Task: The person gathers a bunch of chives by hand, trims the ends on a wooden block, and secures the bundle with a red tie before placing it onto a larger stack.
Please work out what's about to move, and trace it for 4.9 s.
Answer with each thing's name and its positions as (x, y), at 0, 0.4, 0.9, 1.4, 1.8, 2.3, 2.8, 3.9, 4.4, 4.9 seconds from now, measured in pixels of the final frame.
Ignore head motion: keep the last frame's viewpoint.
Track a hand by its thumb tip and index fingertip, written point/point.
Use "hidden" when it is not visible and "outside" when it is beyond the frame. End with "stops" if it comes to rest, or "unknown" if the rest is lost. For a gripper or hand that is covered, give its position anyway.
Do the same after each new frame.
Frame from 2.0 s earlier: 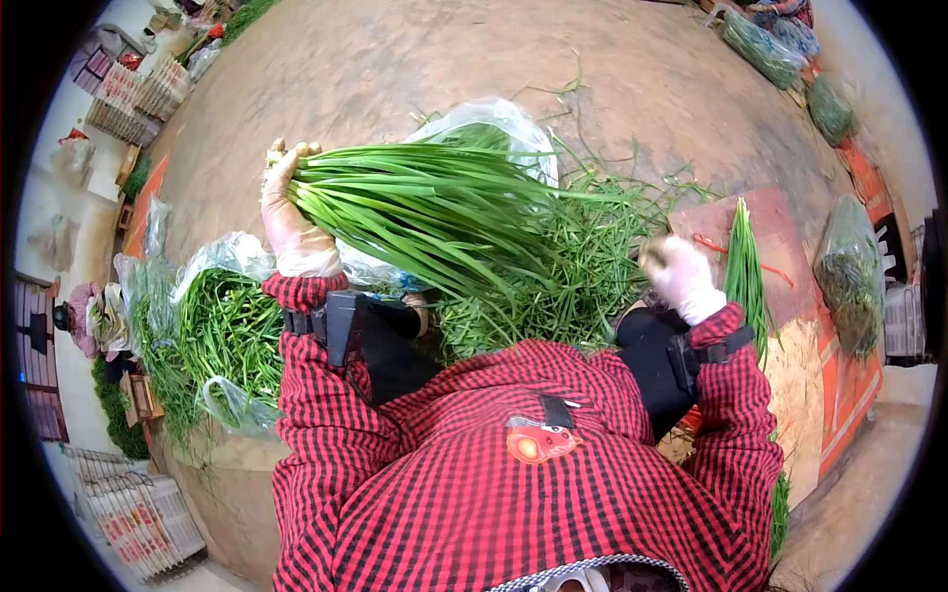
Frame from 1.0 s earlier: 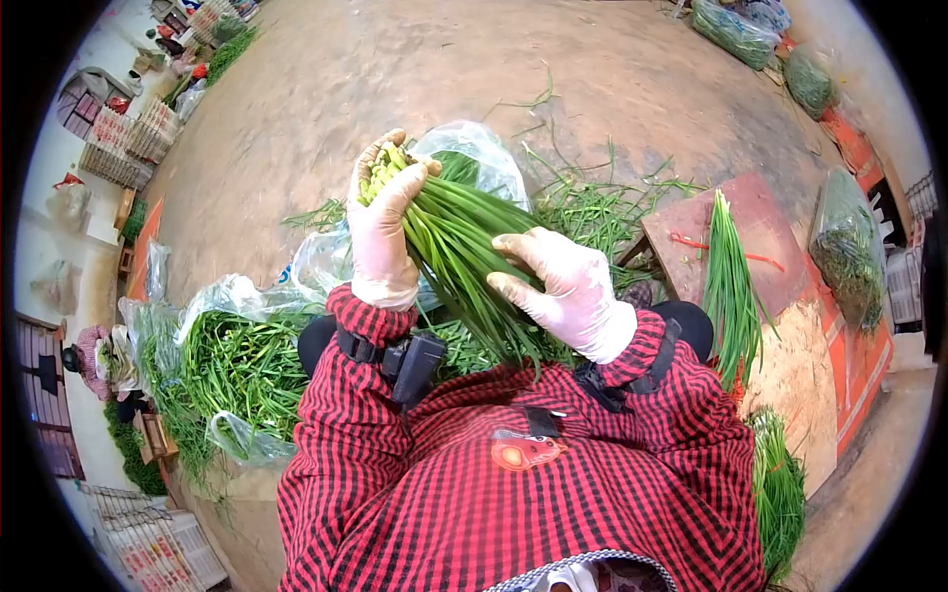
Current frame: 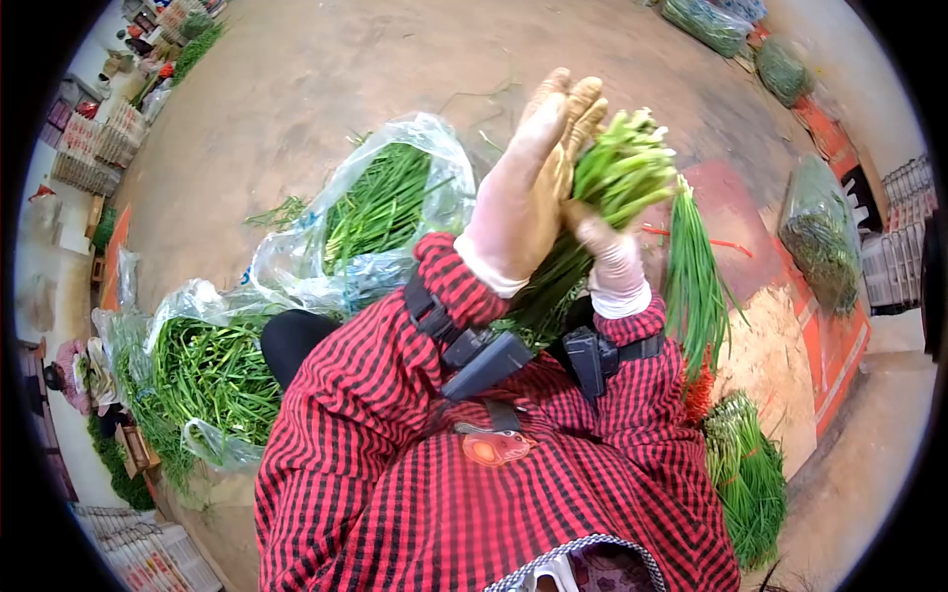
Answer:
bunch of green chives: (600, 200) (696, 285) (759, 330) (748, 336) (726, 337) (715, 327) (693, 330) (690, 298) (706, 328) (744, 282)
left hand: (553, 101)/(568, 76) (459, 145)/(479, 142) (617, 216)/(615, 209) (626, 274)/(629, 273) (530, 244)/(536, 231) (581, 321)/(587, 303) (530, 275)/(529, 279) (476, 233)/(481, 228) (479, 236)/(492, 236) (646, 217)/(643, 216)
right hand: (568, 217)/(595, 150) (807, 273)/(798, 236) (865, 333)/(861, 295) (857, 363)/(859, 308) (849, 358)/(859, 248) (840, 342)/(836, 218) (820, 345)/(810, 196) (839, 296)/(828, 241) (835, 332)/(830, 305) (748, 217)/(746, 213)

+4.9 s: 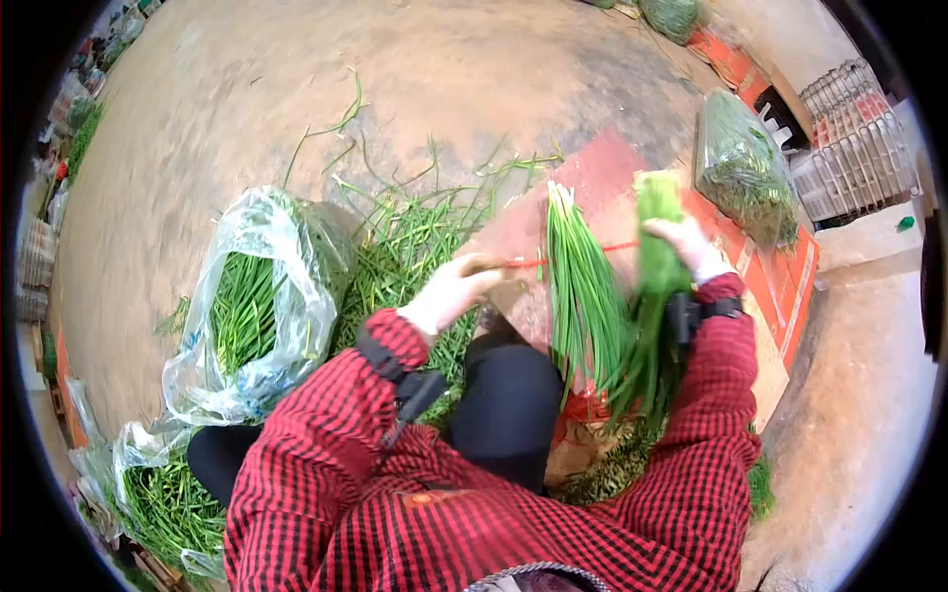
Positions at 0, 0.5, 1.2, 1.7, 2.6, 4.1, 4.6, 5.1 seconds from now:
bunch of green chives: (656, 296) (574, 278) (570, 270) (588, 276) stops
bunch of green chives: hidden hidden hidden hidden (231, 350) (236, 344) (101, 319) (355, 423)
left hand: (500, 274)/(503, 262) (543, 250)/(544, 226) (455, 276)/(462, 253) (181, 410)/(183, 400) (216, 380)/(214, 366) (234, 371)/(237, 361) (138, 358)/(96, 299) (296, 357)/(317, 351)
right hand: (648, 222)/(646, 212) (550, 232)/(549, 212) (593, 201)/(605, 189) (253, 319)/(246, 294) (237, 350)/(227, 334) (234, 365)/(219, 328) (96, 337)/(89, 276) (342, 447)/(359, 370)

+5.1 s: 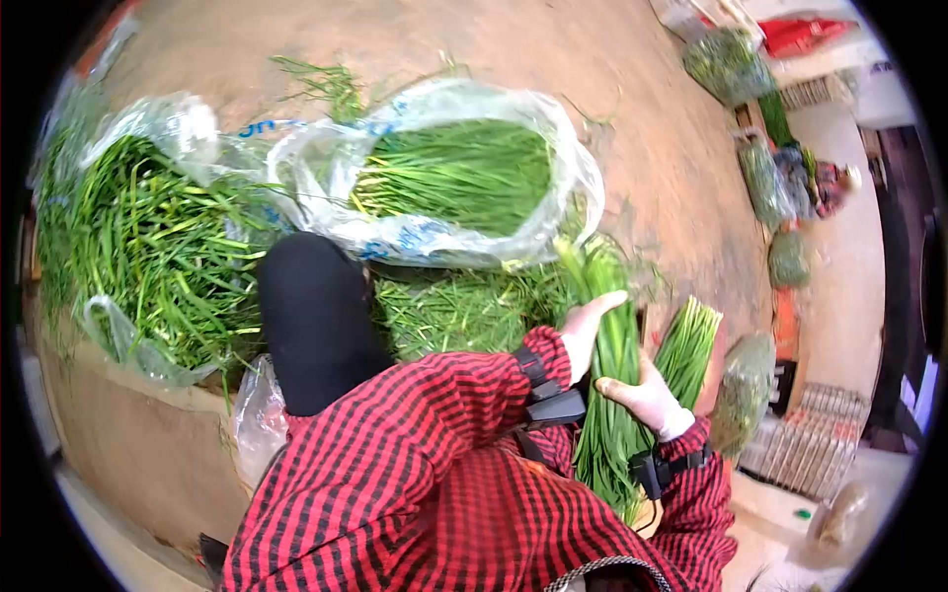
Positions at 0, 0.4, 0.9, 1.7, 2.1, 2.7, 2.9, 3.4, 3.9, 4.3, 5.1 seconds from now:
bunch of green chives: (610, 370) (562, 346) (562, 345) (548, 360) (540, 348) (515, 346) (520, 355) (519, 372) (510, 370) (490, 354) (496, 372)
left hand: (618, 294)/(624, 303) (556, 305)/(556, 331) (578, 334)/(580, 343) (475, 470)/(499, 402) (490, 453)/(508, 395) (452, 451)/(473, 390) (434, 450)/(470, 383) (425, 431)/(485, 381) (412, 425)/(467, 377) (384, 412)/(431, 370) (407, 432)/(445, 391)
right hand: (600, 382)/(620, 335) (554, 325)/(576, 333) (598, 358)/(582, 360) (669, 283)/(653, 286) (638, 343)/(636, 329) (629, 356)/(631, 305) (605, 333)/(604, 315) (570, 352)/(573, 306) (585, 311)/(583, 296) (632, 340)/(612, 308) (602, 344)/(579, 310)

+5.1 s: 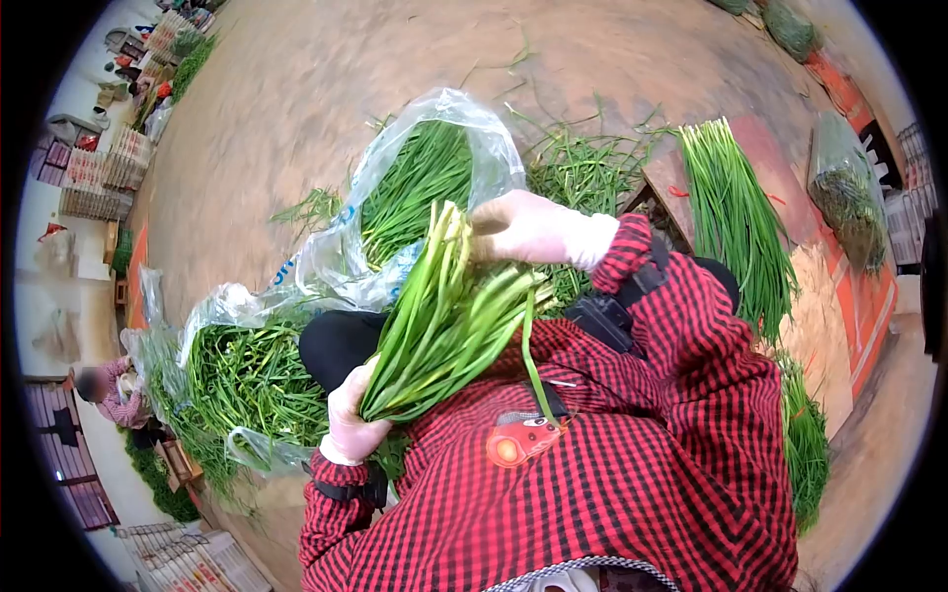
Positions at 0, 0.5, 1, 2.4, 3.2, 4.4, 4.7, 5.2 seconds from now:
bunch of green chives: (441, 326) (429, 317) (434, 322) (447, 298) (446, 299) (437, 291) (440, 297) (454, 301)
left hand: (395, 402)/(387, 357) (379, 395)/(372, 352) (372, 386)/(381, 362) (419, 397)/(404, 342) (407, 380)/(393, 336) (412, 382)/(388, 324) (414, 383)/(390, 325) (418, 393)/(408, 332)
right hand: (463, 253)/(463, 237) (532, 299)/(508, 217) (540, 229)/(530, 234) (495, 218)/(500, 200) (542, 170)/(543, 161) (525, 242)/(518, 200) (525, 271)/(522, 251) (517, 254)/(522, 240)

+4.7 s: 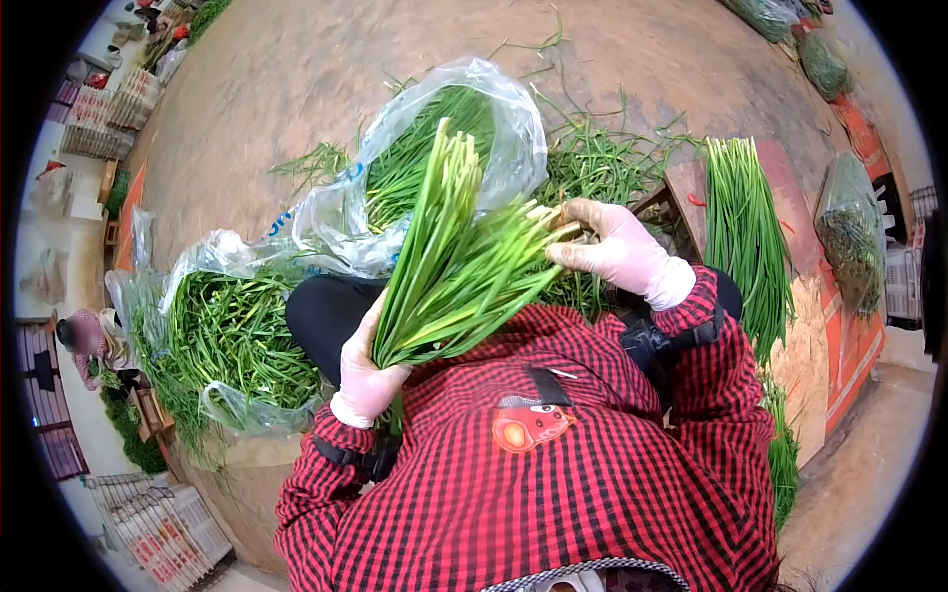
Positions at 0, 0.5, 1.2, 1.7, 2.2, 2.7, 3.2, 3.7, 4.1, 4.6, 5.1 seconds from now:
bunch of green chives: (452, 266) (465, 274) (451, 280) (445, 281) (458, 298) (447, 269) (417, 248) (435, 199) (438, 194) (500, 167) (639, 161)
left hand: (413, 355)/(395, 290) (415, 365)/(413, 300) (401, 376)/(404, 306) (411, 376)/(413, 310) (419, 388)/(430, 326) (404, 366)/(415, 327) (389, 361)/(399, 319) (412, 283)/(451, 255) (416, 278)/(451, 251) (484, 264)/(464, 191) (553, 248)/(563, 239)
right hand: (551, 251)/(547, 231) (545, 233)/(551, 220) (678, 173)/(686, 173) (526, 235)/(532, 206) (539, 228)/(533, 214) (562, 208)/(569, 186) (611, 193)/(623, 167) (508, 225)/(519, 214) (481, 321)/(481, 316) (535, 193)/(490, 180) (651, 201)/(620, 167)

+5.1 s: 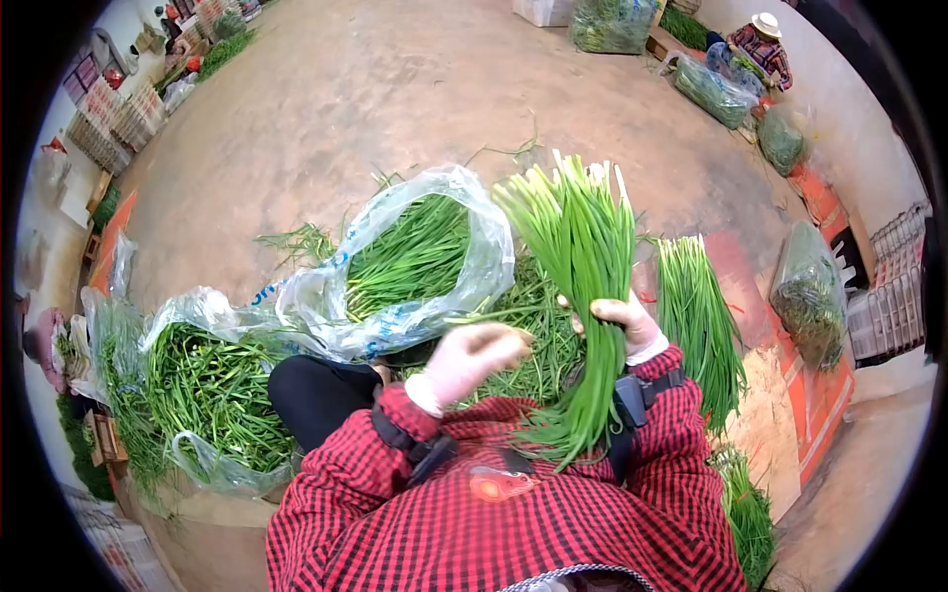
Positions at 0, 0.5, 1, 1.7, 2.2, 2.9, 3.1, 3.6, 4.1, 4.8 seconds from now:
bunch of green chives: (590, 274) (494, 357) (487, 386) (488, 378) (489, 378) (486, 383) (484, 384) (481, 389) (486, 390) (481, 379)
left hand: (517, 346)/(526, 338) (434, 295)/(448, 253) (463, 325)/(481, 276) (450, 327)/(471, 276) (458, 342)/(481, 278) (448, 346)/(483, 284) (448, 349)/(480, 281) (444, 347)/(474, 280) (448, 348)/(474, 282) (445, 313)/(453, 277)
right hand: (598, 307)/(574, 279) (511, 375)/(524, 308) (504, 338)/(517, 268) (507, 336)/(488, 335) (500, 337)/(484, 336) (483, 347)/(498, 336) (481, 348)/(494, 343) (480, 350)/(474, 325) (471, 355)/(476, 337) (508, 304)/(504, 303)

